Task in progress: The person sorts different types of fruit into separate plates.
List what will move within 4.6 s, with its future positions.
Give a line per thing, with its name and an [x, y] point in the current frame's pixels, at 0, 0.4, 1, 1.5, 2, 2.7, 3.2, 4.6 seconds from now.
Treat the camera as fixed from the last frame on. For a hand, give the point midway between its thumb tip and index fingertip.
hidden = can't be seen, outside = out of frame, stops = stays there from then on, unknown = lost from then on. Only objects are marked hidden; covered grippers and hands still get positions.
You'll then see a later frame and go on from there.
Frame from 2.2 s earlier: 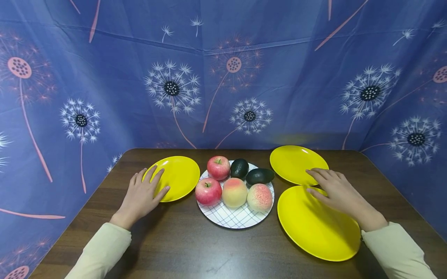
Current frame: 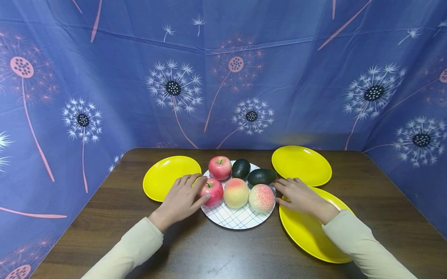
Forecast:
red apple: [210, 192] [210, 192] [210, 192] [210, 192] [211, 192] [211, 192] [208, 190] [177, 173]
left hand: [212, 190] [215, 194] [215, 194] [217, 194] [217, 195] [218, 194] [215, 191] [183, 173]

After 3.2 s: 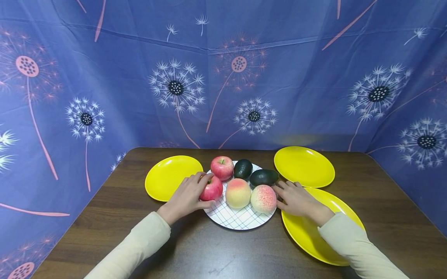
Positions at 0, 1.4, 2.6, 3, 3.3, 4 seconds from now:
red apple: [210, 190] [179, 172] [163, 172] stops
left hand: [217, 191] [185, 173] [168, 172] [166, 174] stops

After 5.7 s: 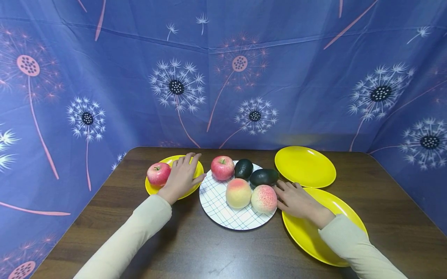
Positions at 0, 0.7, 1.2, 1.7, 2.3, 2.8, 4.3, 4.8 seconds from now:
red apple: [222, 168] [222, 168] [222, 168] [223, 167] [222, 167] [221, 167] [201, 162] [193, 162]
left hand: [206, 166] [222, 168] [228, 168] [230, 169] [230, 169] [228, 169] [207, 163] [200, 162]

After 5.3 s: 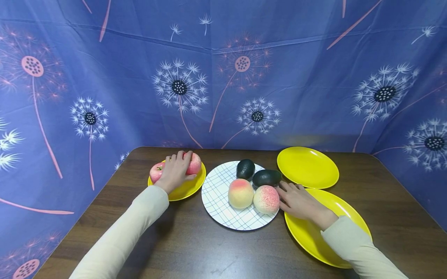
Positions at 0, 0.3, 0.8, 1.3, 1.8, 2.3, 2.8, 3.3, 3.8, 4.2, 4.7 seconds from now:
left hand: [197, 165] [195, 166] [193, 167] [194, 168] [194, 168] [194, 167] [195, 163] [200, 165] [208, 172] [212, 178] [215, 184]

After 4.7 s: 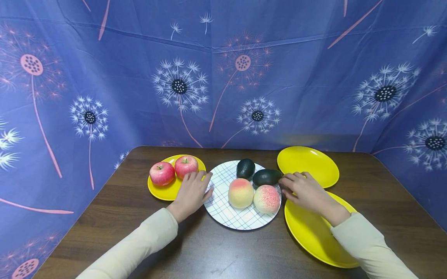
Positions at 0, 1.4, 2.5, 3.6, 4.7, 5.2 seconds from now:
dark green avocado: [267, 177] [267, 177] [267, 177] [268, 178] [283, 167] [295, 164]
left hand: [215, 184] [214, 197] [216, 199] stops
right hand: [287, 189] [276, 180] [270, 182] [270, 181] [286, 169] [298, 165]

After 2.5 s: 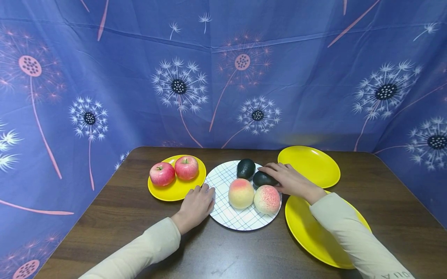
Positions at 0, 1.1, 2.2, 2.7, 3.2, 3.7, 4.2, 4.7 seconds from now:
dark green avocado: [267, 178] [268, 178] [284, 166] [295, 164] [306, 162] [314, 163] [319, 163] [321, 165]
right hand: [271, 181] [271, 181] [287, 168] [298, 164] [310, 164] [319, 164] [324, 163] [325, 165]

